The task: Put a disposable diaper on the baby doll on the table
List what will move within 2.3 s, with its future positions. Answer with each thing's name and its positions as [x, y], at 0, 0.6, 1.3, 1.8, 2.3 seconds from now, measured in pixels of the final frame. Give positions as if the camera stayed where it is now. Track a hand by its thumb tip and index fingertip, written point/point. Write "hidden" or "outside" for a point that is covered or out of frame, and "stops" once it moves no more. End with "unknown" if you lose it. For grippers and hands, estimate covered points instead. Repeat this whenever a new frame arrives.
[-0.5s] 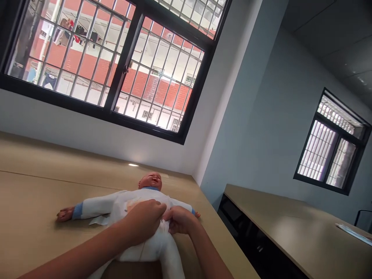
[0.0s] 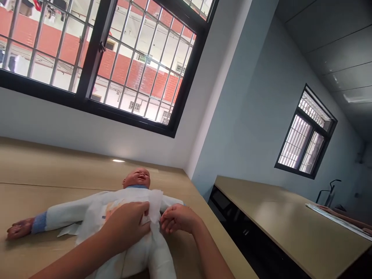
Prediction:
white printed disposable diaper: [123, 231] [122, 232] [120, 236] [117, 237] [116, 237]
left hand: [149, 220]/[143, 221] [157, 225]/[159, 232] [156, 223]/[158, 207] [159, 228]/[161, 218] [158, 228]/[161, 213]
right hand: [162, 215]/[162, 220] [164, 219]/[161, 218] [163, 204]/[162, 213] [166, 209]/[166, 213] [156, 220]/[153, 223]

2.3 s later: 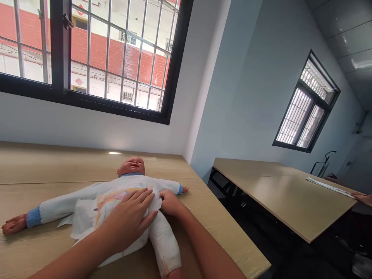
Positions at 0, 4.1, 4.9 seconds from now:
white printed disposable diaper: [115, 222] [121, 214] [119, 218]
left hand: [155, 210]/[157, 197] [91, 219]/[81, 216] [88, 220]/[85, 216]
right hand: [155, 204]/[152, 206] [107, 206]/[101, 207] [94, 216]/[96, 203]

